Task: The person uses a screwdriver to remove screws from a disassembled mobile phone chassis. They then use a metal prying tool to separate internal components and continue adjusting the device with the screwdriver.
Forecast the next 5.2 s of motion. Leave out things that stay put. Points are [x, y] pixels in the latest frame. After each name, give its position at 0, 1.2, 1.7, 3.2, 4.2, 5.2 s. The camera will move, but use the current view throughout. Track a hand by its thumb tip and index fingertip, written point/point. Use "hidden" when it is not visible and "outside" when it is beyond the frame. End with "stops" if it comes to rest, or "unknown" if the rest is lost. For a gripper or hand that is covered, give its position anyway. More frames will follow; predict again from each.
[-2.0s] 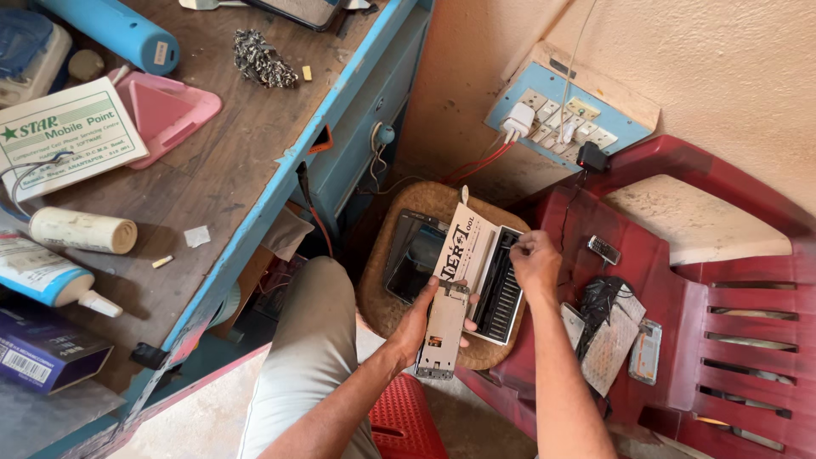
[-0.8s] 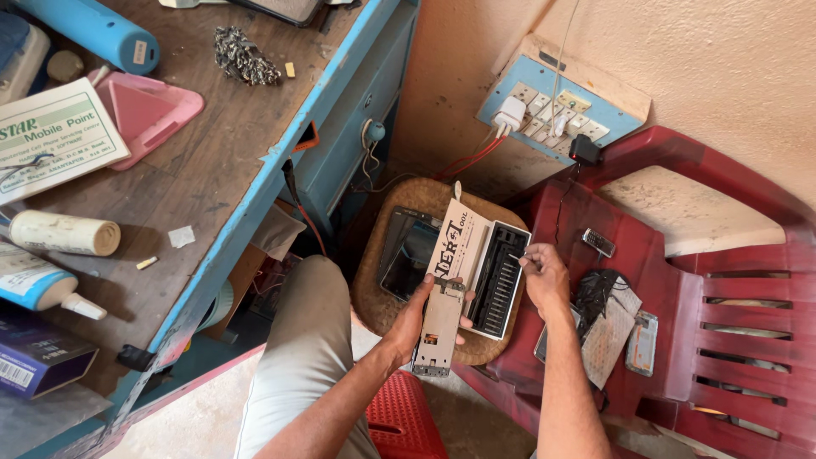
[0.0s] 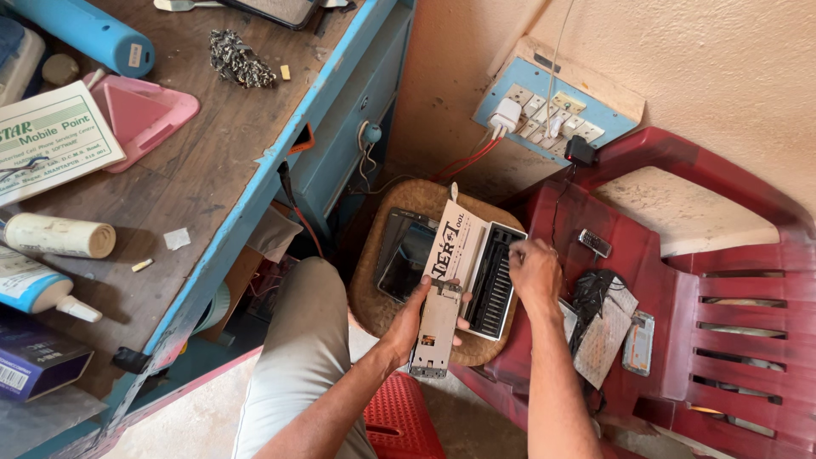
right hand: [513, 255]/[512, 250] [516, 236]/[523, 234] [518, 243]/[518, 233] [512, 238]/[516, 228] [502, 233]/[517, 234] [491, 241]/[514, 233]

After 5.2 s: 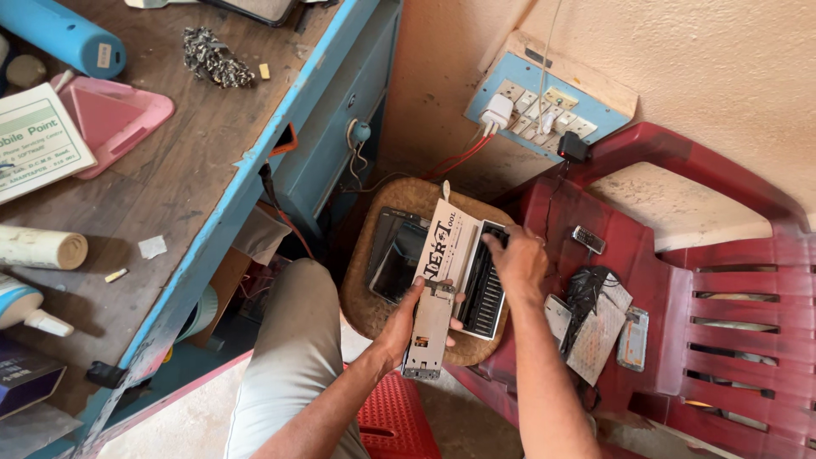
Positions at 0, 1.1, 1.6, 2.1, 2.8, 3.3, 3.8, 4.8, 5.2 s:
right hand: [485, 239]/[509, 231] [525, 245]/[517, 233] [520, 262]/[513, 253] [477, 277]/[482, 255] [478, 273]/[480, 258] [478, 267]/[482, 261] [519, 250]/[515, 250] [507, 259]/[506, 254] [510, 256]/[509, 251]

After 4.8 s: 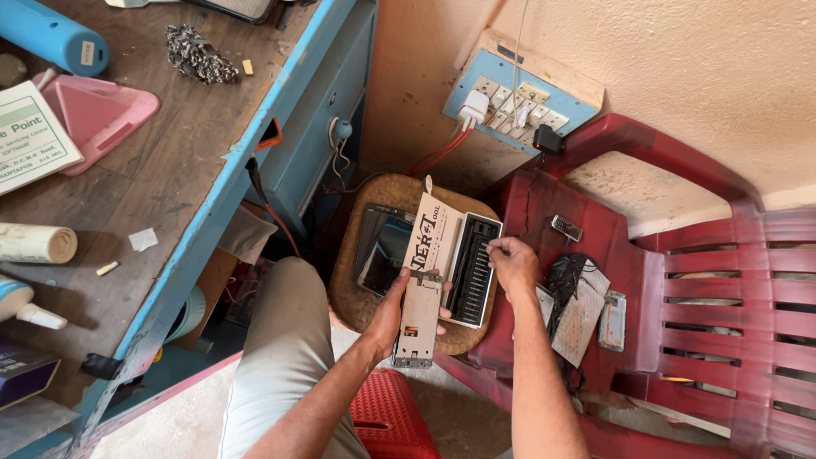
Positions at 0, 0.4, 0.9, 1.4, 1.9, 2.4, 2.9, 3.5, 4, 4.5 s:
right hand: [492, 249]/[491, 245] [495, 246]/[494, 241] [485, 257]/[481, 243] [464, 265]/[467, 250] [464, 263]/[464, 251] [464, 262]/[469, 257] [484, 241]/[487, 238] [478, 250]/[482, 246] [474, 259]/[479, 253] [464, 273]/[466, 256]

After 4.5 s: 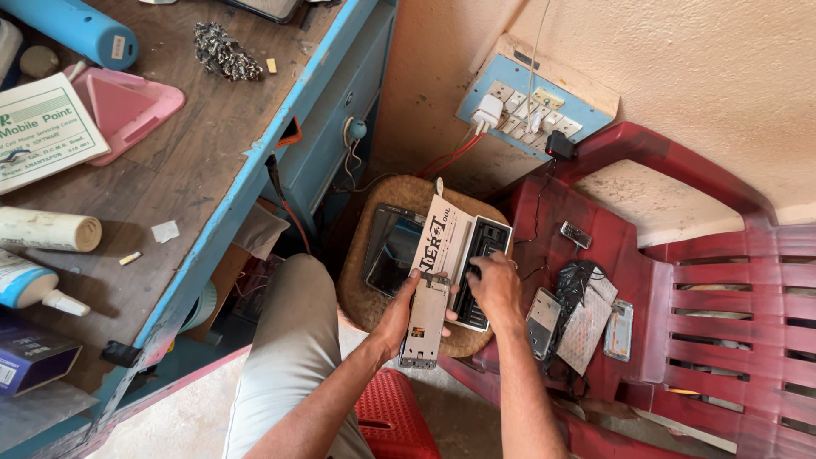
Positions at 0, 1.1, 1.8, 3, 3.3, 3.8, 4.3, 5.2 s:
small metal screwdriver bit: hidden [482, 268] [486, 283] hidden hidden [470, 304] [477, 314] hidden
right hand: [471, 277]/[473, 260] [500, 277]/[497, 271] [494, 290]/[495, 285] [484, 298]/[486, 287] [462, 312]/[466, 288] [463, 306]/[468, 297] [477, 310]/[483, 311] [460, 321]/[467, 316]

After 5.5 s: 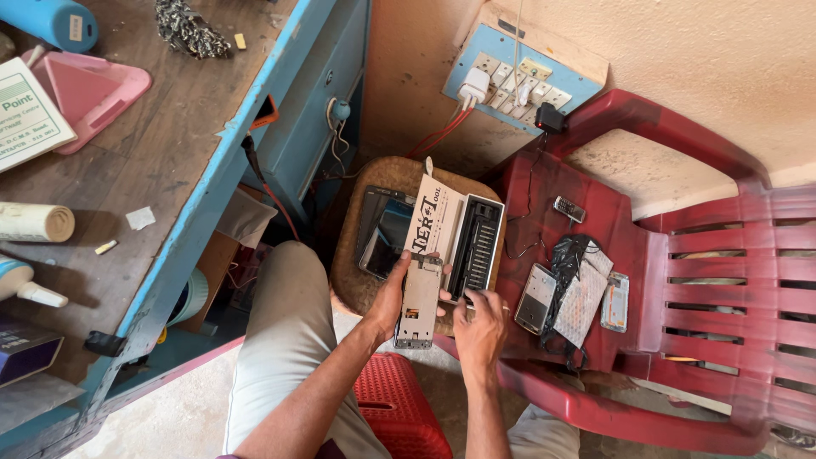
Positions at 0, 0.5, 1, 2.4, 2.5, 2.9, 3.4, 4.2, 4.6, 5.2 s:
right hand: [462, 299]/[468, 289] [468, 313]/[471, 297] [464, 312]/[464, 294] [469, 283]/[471, 266] [478, 281]/[471, 268] [488, 265]/[483, 244] [479, 267]/[477, 246] [501, 235]/[501, 228] [502, 231]/[498, 223] [498, 227]/[496, 219]

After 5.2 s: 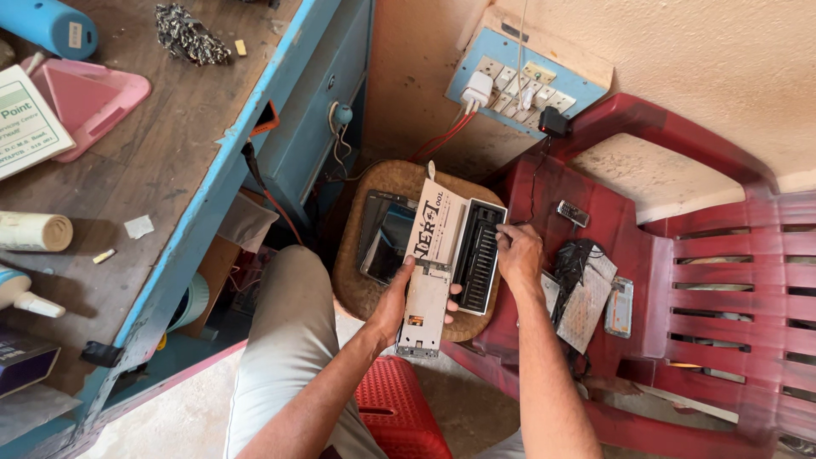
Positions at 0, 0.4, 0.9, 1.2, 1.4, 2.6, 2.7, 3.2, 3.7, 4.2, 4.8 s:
small metal screwdriver bit: hidden hidden hidden hidden hidden hidden [506, 229] [483, 292] [456, 289] stops
left hand: [407, 257]/[450, 267] [409, 257]/[455, 268] [410, 256]/[455, 269] [410, 257]/[456, 271] [411, 258]/[456, 270] [410, 256]/[455, 271] [410, 257]/[456, 272] [414, 260]/[460, 289] [413, 266]/[452, 283] stops
right hand: [501, 233]/[499, 226] [495, 233]/[497, 227] [508, 243]/[506, 236] [511, 241]/[507, 233] [513, 238]/[509, 231] [497, 227]/[501, 227] [502, 228]/[505, 229] [489, 292]/[485, 279] [460, 297]/[459, 289] [457, 296]/[455, 289] [454, 295]/[454, 292]

